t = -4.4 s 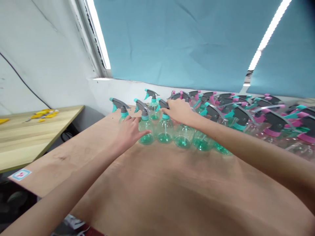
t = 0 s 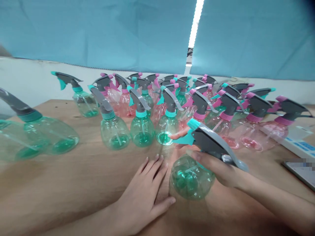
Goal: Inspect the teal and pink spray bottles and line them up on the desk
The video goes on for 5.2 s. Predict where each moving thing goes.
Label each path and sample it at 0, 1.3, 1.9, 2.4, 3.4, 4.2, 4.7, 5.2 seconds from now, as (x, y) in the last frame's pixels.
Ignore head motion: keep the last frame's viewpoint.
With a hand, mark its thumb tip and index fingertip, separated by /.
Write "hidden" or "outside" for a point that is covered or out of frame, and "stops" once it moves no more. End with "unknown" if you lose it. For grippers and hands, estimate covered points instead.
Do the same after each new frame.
teal spray bottle: (196, 167) (198, 168) (198, 167) (197, 167) (198, 167) (200, 163) (201, 161) (201, 159)
right hand: (186, 153)/(175, 145) (190, 153)/(196, 167) (187, 152)/(179, 150) (188, 149)/(175, 129) (194, 153)/(176, 139) unknown

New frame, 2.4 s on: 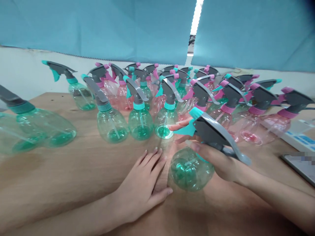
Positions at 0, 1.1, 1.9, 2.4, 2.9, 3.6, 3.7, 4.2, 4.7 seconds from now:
teal spray bottle: (195, 159) (196, 160) (198, 155) (199, 153) stops
right hand: (186, 142)/(173, 121) (192, 145)/(174, 132) unknown

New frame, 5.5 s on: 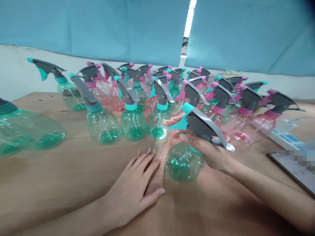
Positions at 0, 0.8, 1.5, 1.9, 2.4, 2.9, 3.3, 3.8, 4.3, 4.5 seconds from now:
teal spray bottle: (188, 153) (188, 152) (188, 153) (188, 153) (191, 154) (192, 154) (169, 166) (67, 200) (53, 147) (58, 139)
teal spray bottle: (101, 120) (101, 120) (101, 120) (101, 120) (101, 120) (101, 120) (101, 120) (101, 120) (101, 120) (100, 128)
left hand: (163, 189)/(161, 159) (163, 189)/(161, 162) (163, 189)/(161, 161) (163, 189)/(162, 161) (162, 187)/(162, 160) (162, 183)/(161, 159) (151, 180)/(150, 156) (82, 213)/(65, 181) (52, 151)/(43, 144) (62, 140)/(48, 134)
right hand: (180, 138)/(168, 121) (181, 139)/(171, 126) (184, 140)/(168, 128) (185, 140)/(168, 128) (188, 142)/(185, 138) (182, 136)/(165, 118) (165, 147)/(150, 132) (7, 184)/(20, 167) (11, 148)/(39, 126) (61, 106)/(67, 90)

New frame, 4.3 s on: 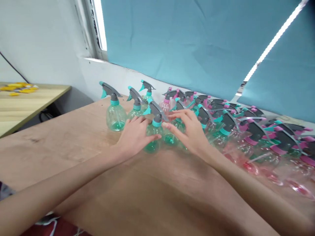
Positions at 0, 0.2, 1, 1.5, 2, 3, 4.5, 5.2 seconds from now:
teal spray bottle: (154, 131) (153, 127) (154, 123) (155, 120) stops
teal spray bottle: (173, 128) (174, 128) (173, 131) (175, 142) (192, 158) (231, 172) (239, 174) (238, 174)
left hand: (159, 133)/(152, 128) (160, 129)/(152, 122) (158, 125)/(154, 114) (167, 141)/(161, 128) unknown
right hand: (165, 126)/(169, 119) (176, 110)/(180, 103) (176, 112)/(178, 101) (180, 122)/(178, 107) (205, 162)/(205, 122) (248, 158)/(242, 154) (247, 151)/(246, 155) (246, 153)/(240, 149)

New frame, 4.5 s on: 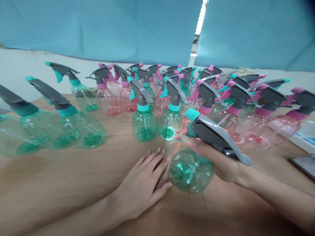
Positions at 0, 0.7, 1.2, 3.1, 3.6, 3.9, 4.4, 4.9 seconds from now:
left hand: (170, 184)/(170, 160) (166, 177)/(165, 156) stops
right hand: (184, 140)/(186, 145) (186, 141)/(180, 137) (184, 142)/(173, 121) (190, 146)/(189, 151) (192, 148)/(195, 155) (191, 145)/(199, 154) (188, 144)/(173, 123) (189, 145)/(176, 132)

